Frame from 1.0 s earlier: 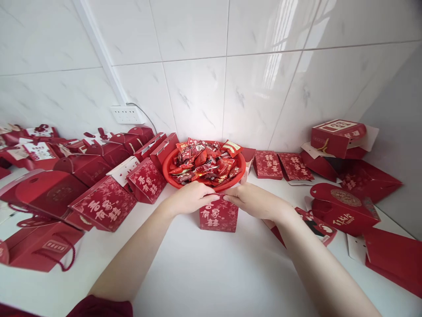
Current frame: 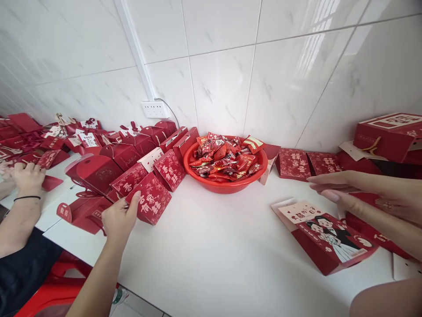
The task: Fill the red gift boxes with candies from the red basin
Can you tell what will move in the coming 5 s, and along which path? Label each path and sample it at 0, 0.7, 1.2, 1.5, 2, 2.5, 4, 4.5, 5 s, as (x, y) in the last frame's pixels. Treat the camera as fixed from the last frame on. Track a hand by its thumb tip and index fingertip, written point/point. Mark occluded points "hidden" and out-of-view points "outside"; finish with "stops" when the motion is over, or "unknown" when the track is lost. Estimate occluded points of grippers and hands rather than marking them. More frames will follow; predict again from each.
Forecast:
red floral gift box: (149, 199) (150, 191) (150, 191) (150, 191) (151, 187) stops
red gift box with cartoon wedding couple: (323, 236) (323, 236) (323, 236) (323, 236) (323, 236) (323, 236) (334, 232) (266, 211) (257, 225)
left hand: (139, 195)/(134, 209) (142, 190)/(135, 201) (143, 189)/(136, 200) (142, 186)/(135, 183) (197, 189)/(201, 176) (242, 215)/(251, 199) (244, 216)/(252, 200) (245, 182)/(239, 185) (242, 193)/(244, 197)
right hand: (334, 199)/(319, 183) (333, 193)/(317, 183) (326, 192)/(312, 183) (332, 188)/(316, 184) (342, 182)/(324, 178) outside (321, 187)/(319, 190) (304, 182)/(290, 186) (282, 201)/(275, 203)

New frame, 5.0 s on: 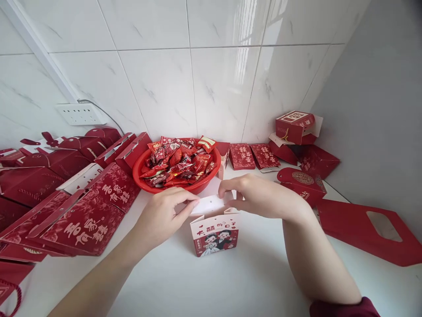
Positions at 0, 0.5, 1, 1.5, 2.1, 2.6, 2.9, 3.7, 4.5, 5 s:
red gift box with cartoon wedding couple: (214, 231) (209, 229) (205, 224) (210, 231) (203, 226) (196, 216) (195, 216) (195, 219) (193, 225) (193, 224)
left hand: (196, 202)/(200, 205) (203, 209)/(207, 210) (194, 219)/(209, 213) (180, 235)/(210, 204) (193, 218)/(208, 195) (185, 207)/(194, 200) (189, 213)/(195, 203) (187, 206)/(191, 211) (188, 206)/(187, 215) (187, 209)/(186, 217)
right hand: (231, 200)/(226, 204) (223, 202)/(232, 212) (219, 213)/(219, 211) (234, 216)/(220, 210) (214, 212)/(218, 222) (198, 189)/(199, 188) (203, 195)/(198, 200) (205, 212)/(198, 215) (189, 179)/(191, 184) (190, 173)/(180, 171)

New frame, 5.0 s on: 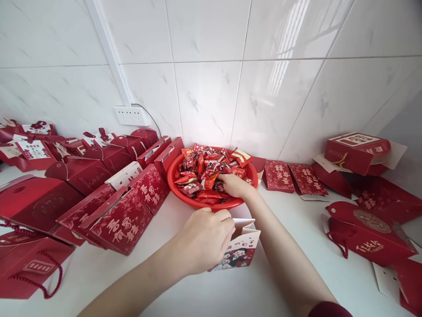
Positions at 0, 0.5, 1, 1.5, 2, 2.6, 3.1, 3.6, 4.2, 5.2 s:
red gift box with cartoon wedding couple: (236, 248) (238, 245) (238, 243) (247, 274) (227, 237) (226, 238) (230, 242) (233, 243) stops
red and white wrapped candy: hidden hidden hidden hidden (231, 179) (243, 190) (227, 239) hidden hidden hidden
left hand: (230, 229)/(226, 237) (230, 230)/(225, 239) (240, 236)/(241, 225) (242, 292)/(272, 254) (225, 236)/(243, 213) (227, 237)/(241, 212) (232, 248)/(243, 221) (220, 201)/(222, 200) (205, 191)/(210, 187) (230, 238)/(234, 233)
right hand: (224, 183)/(212, 179) (214, 183)/(211, 183) (218, 178)/(213, 182) (219, 189)/(204, 185) (233, 180)/(227, 181) (258, 185)/(253, 184) (238, 189)/(230, 194) (224, 195)/(233, 205) unknown

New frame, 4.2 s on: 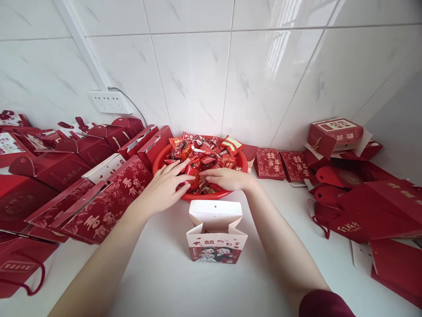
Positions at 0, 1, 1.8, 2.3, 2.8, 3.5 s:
red gift box with cartoon wedding couple: (216, 236) (218, 236) (212, 250) (209, 255) (209, 253) (212, 256)
red candy packet with gold print: hidden (214, 179) (229, 237) (234, 251) hidden hidden
left hand: (190, 184)/(196, 180) (210, 233)/(215, 227) (202, 243)/(217, 228) (168, 177)/(170, 175) (160, 159)/(164, 155) (172, 149)/(166, 154)

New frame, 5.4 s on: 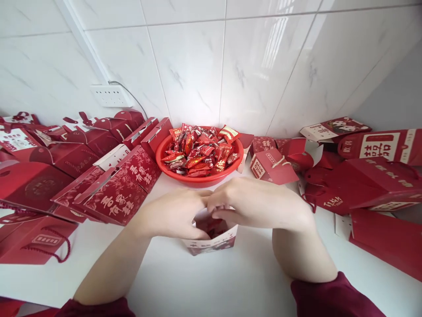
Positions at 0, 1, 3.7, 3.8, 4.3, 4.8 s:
red gift box with cartoon wedding couple: (212, 234) (223, 193) (81, 238) stops
small red gift box with white-lined flaps: (272, 167) (272, 167) (272, 167) (272, 167) (272, 167) (263, 169)
left hand: (211, 229)/(214, 223) (207, 178)/(210, 181) (176, 222)/(179, 200) (212, 229)/(219, 209) (226, 212)/(232, 197) (226, 212)/(232, 197)
right hand: (219, 213)/(217, 225) (230, 174)/(232, 182) (412, 134)/(407, 132) (409, 136)/(401, 135) (305, 141)/(302, 140) (262, 181)/(264, 156)

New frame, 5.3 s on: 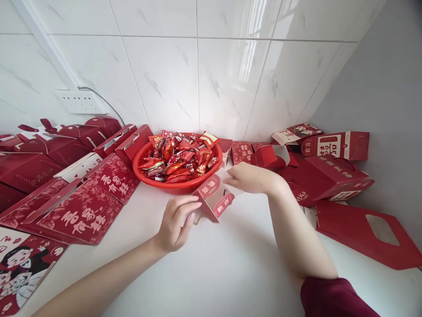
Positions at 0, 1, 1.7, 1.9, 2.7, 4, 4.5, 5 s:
small red gift box with white-lined flaps: (214, 197) (206, 214) (211, 228) (214, 228) (206, 227) (197, 215) (202, 214) (206, 211)
left hand: (190, 216)/(198, 205) (200, 250)/(210, 249) (208, 252)/(215, 249) (212, 258)/(219, 238) (214, 263)/(205, 208) (199, 239)/(192, 217) (205, 241)/(201, 210) (203, 233)/(197, 191)
right hand: (227, 179)/(234, 185) (210, 190)/(202, 190) (209, 200)/(213, 203) (210, 200)/(215, 207) (208, 200)/(211, 205) (219, 208)/(214, 212) (215, 199)/(209, 193) (229, 199)/(224, 190)

